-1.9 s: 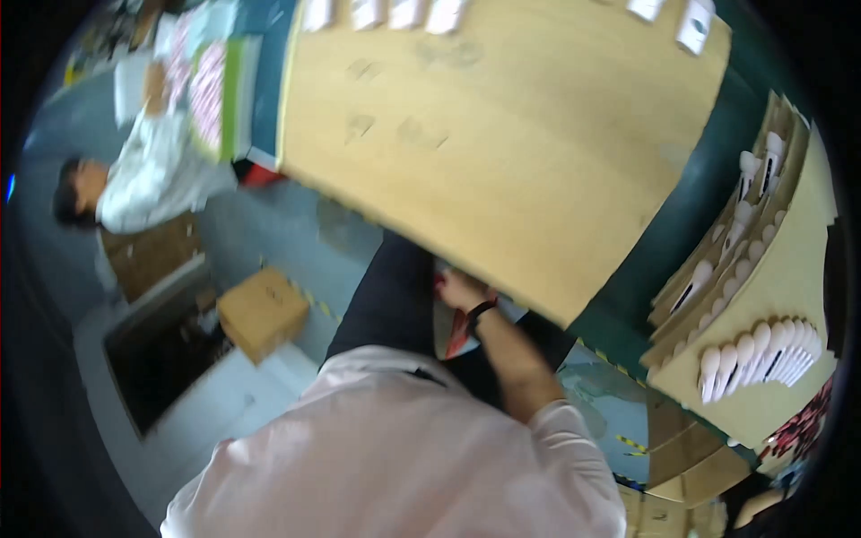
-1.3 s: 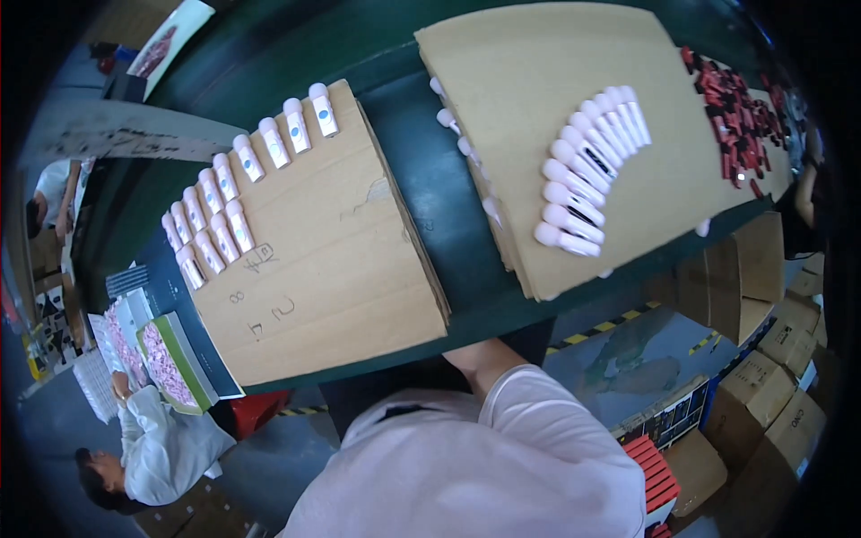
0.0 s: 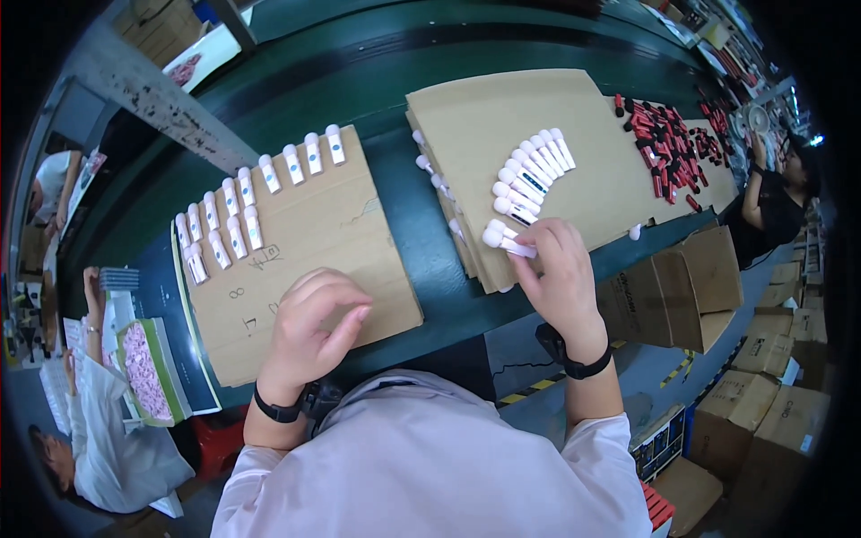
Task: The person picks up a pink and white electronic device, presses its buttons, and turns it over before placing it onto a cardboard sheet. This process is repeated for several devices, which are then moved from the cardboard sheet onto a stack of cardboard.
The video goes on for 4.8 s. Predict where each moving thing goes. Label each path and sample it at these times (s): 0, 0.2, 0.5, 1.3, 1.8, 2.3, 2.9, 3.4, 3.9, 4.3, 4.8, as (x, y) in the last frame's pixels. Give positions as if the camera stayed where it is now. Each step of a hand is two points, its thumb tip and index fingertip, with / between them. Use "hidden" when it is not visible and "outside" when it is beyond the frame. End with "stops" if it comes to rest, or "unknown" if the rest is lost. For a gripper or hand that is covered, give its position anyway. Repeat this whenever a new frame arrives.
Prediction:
pink and white wand device: (510, 245) (491, 245) (497, 238) (321, 330) (298, 351) (301, 356) (302, 361) (208, 332) (205, 317) (197, 307) (192, 309)
pink and white wand device: (511, 234) (499, 239) (507, 230) (383, 298) (354, 345) (362, 348) (356, 354) (343, 331) (328, 341) (316, 342) (287, 358)
left hand: (363, 311)/(364, 304) (375, 311)/(372, 302) (387, 318)/(382, 309) (319, 346)/(312, 322) (311, 366)/(294, 339) (322, 368)/(305, 338) (323, 362)/(318, 337) (221, 339)/(212, 330) (219, 330)/(210, 317) (220, 324)/(206, 307) (290, 370)/(277, 349)
right hand: (521, 255)/(527, 243) (506, 254)/(509, 241) (514, 244)/(513, 231) (387, 324)/(367, 269) (334, 353)/(331, 332) (342, 359)/(338, 335) (343, 355)/(325, 335) (347, 341)/(325, 307) (337, 345)/(319, 327) (328, 347)/(309, 319) (315, 363)/(295, 329)

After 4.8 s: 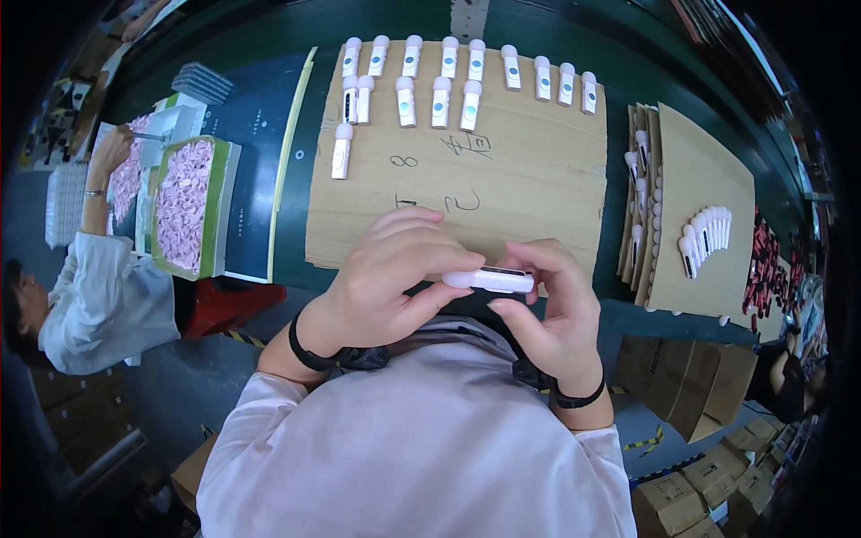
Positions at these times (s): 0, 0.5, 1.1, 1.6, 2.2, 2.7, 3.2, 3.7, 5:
pink and white wand device: (490, 280) (490, 287) (489, 290) (490, 315) (498, 313) (496, 291) (489, 283) (371, 158) (379, 149)
left hand: (462, 291)/(473, 262) (474, 302)/(482, 265) (473, 307)/(470, 267) (482, 321)/(482, 285) (484, 312)/(483, 284) (481, 299)/(477, 269) (458, 284)/(483, 253) (367, 179)/(370, 157) (409, 231)/(416, 207)
right hand: (496, 296)/(508, 250) (506, 305)/(520, 275) (505, 316)/(512, 283) (495, 291)/(465, 322) (502, 295)/(468, 312) (523, 290)/(496, 283) (488, 299)/(499, 273) (525, 303)/(529, 284) (679, 270)/(690, 266)

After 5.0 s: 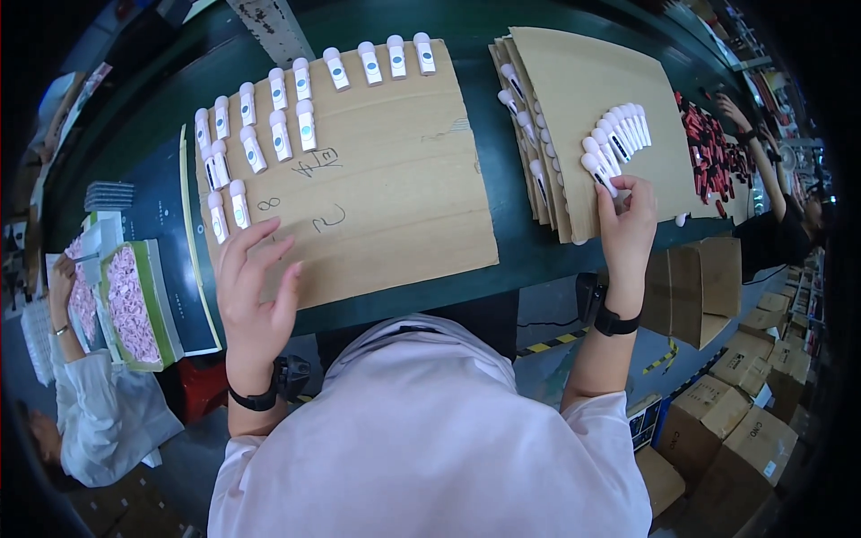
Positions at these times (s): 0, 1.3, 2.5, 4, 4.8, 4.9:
pink and white wand device: (600, 176) (382, 283) (381, 290) (262, 199) stops
left hand: (291, 266)/(285, 244) (378, 292)/(374, 269) (394, 300)/(394, 267) (269, 229)/(265, 204) (322, 265)/(321, 240) (325, 264)/(324, 239)
right hand: (604, 188)/(615, 179) (413, 296)/(417, 259) (415, 296)/(409, 273) (516, 240)/(516, 227) (598, 176)/(611, 159) (595, 179)/(607, 160)

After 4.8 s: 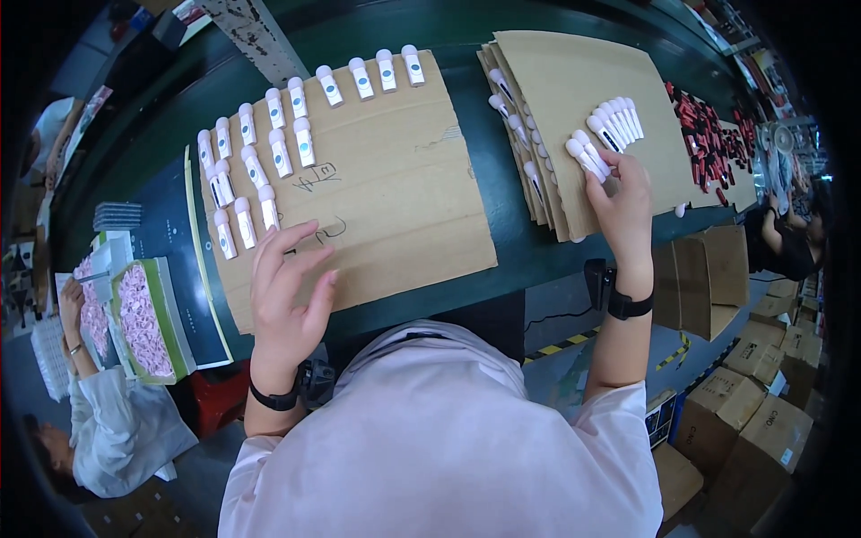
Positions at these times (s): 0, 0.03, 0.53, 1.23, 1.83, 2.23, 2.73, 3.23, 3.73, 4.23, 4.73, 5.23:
pink and white wand device: (587, 161) (584, 163) (392, 285) (359, 290) (363, 289) (366, 277) (385, 275) (386, 272) (378, 165) (363, 132) (361, 123) (361, 123)
pink and white wand device: (592, 152) (589, 153) (385, 267) (353, 269) (348, 269) (343, 266) (358, 278) (363, 278) (332, 177) (341, 135) (328, 122) (335, 129)
left hand: (326, 276)/(323, 251) (329, 275)/(326, 251) (388, 288)/(382, 239) (371, 281)/(360, 238) (371, 278)/(367, 242) (364, 283)/(350, 244) (378, 289)/(370, 239) (368, 279)/(368, 248) (339, 183)/(336, 165) (355, 172)/(356, 163) (348, 166)/(346, 146) (340, 253)/(338, 230)
right hand: (593, 173)/(604, 155) (590, 176)/(601, 156) (433, 289)/(415, 252) (401, 293)/(385, 257) (399, 291)/(383, 260) (393, 290)/(403, 252) (398, 279)/(405, 232) (396, 276)/(391, 251) (394, 166)/(386, 147) (385, 158)/(378, 144) (404, 155)/(397, 134) (607, 143)/(615, 135)

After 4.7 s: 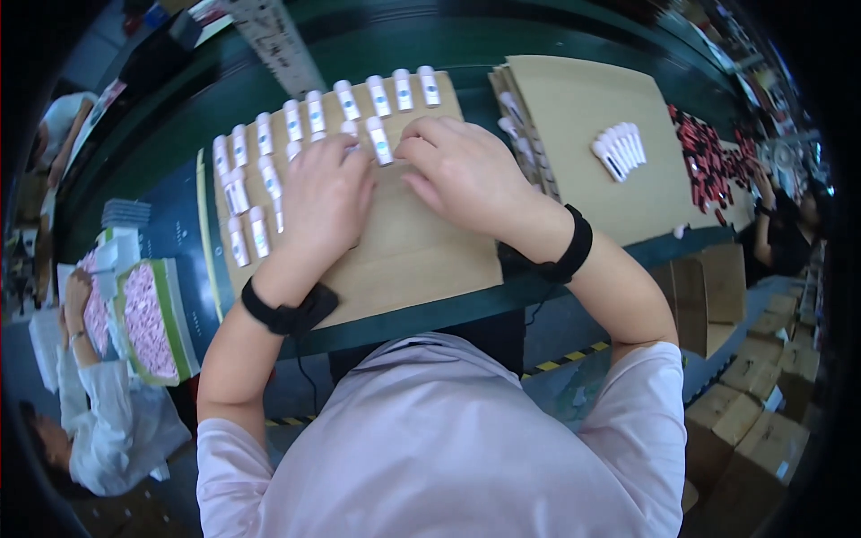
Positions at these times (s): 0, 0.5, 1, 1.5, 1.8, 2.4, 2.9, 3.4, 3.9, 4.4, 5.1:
pink and white wand device: (608, 161) (615, 165) (537, 210) (416, 303) (408, 305) (406, 316) (411, 308) (420, 205) (415, 149) (412, 135) (412, 135)
pink and white wand device: (615, 155) (615, 155) (615, 155) (615, 155) (615, 155) (615, 155) (615, 155) (615, 155) (615, 155) (615, 155) (573, 184)
left hand: (367, 181)/(366, 162) (357, 266)/(358, 244) (392, 290)/(395, 262) (395, 316)/(385, 288) (395, 324)/(380, 293) (405, 325)/(402, 295) (411, 315)/(414, 289) (392, 286)/(384, 254) (390, 292)/(382, 260) (383, 287)/(377, 260) (396, 292)/(392, 269)
right hand: (422, 174)/(417, 153) (613, 169)/(621, 161) (555, 225)/(554, 209) (434, 316)/(432, 284) (431, 318)/(437, 283) (431, 322)/(438, 291) (429, 321)/(436, 294) (448, 213)/(436, 194) (435, 172)/(429, 160) (546, 150)/(551, 133) (581, 199)/(588, 187)

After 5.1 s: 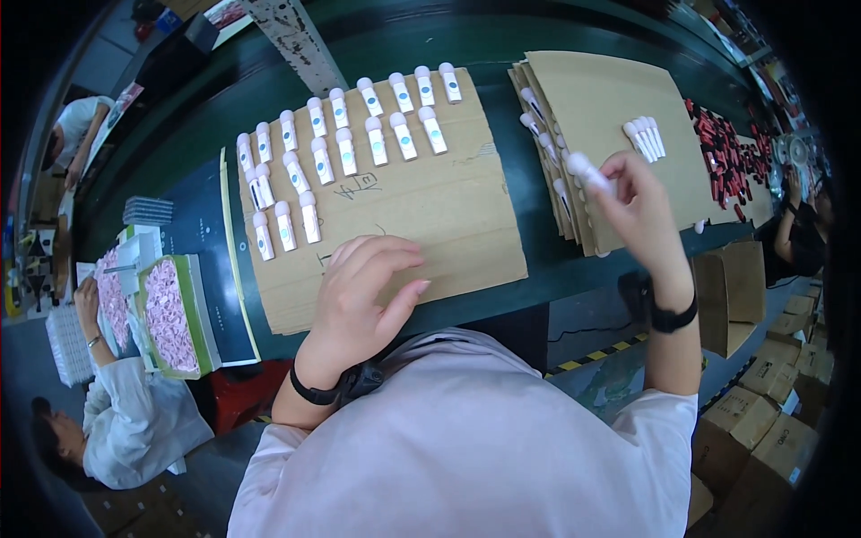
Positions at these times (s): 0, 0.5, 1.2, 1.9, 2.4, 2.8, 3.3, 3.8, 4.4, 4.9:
pink and white wand device: (592, 176) (451, 282) (442, 297) (446, 283) (471, 141) (463, 127) stops
pink and white wand device: (638, 141) (638, 141) (638, 141) (638, 141) (638, 141) (638, 141) (638, 141) (624, 150) (429, 290) (419, 300)
left hand: (419, 284)/(415, 261) (428, 301)/(429, 272) (436, 308)/(435, 279) (437, 290)/(437, 263) (422, 284)/(414, 254) (421, 287)/(416, 255) (417, 284)/(413, 260) (418, 286)/(417, 267) (413, 306)/(407, 274) (423, 314)/(415, 280)
right hand: (600, 191)/(607, 179) (476, 295)/(477, 262) (466, 313)/(473, 278) (459, 289)/(455, 271) (489, 158)/(489, 150) (479, 150)/(481, 141) (593, 147)/(601, 133) (629, 162)/(635, 151) (469, 296)/(466, 269) (452, 314)/(463, 280)

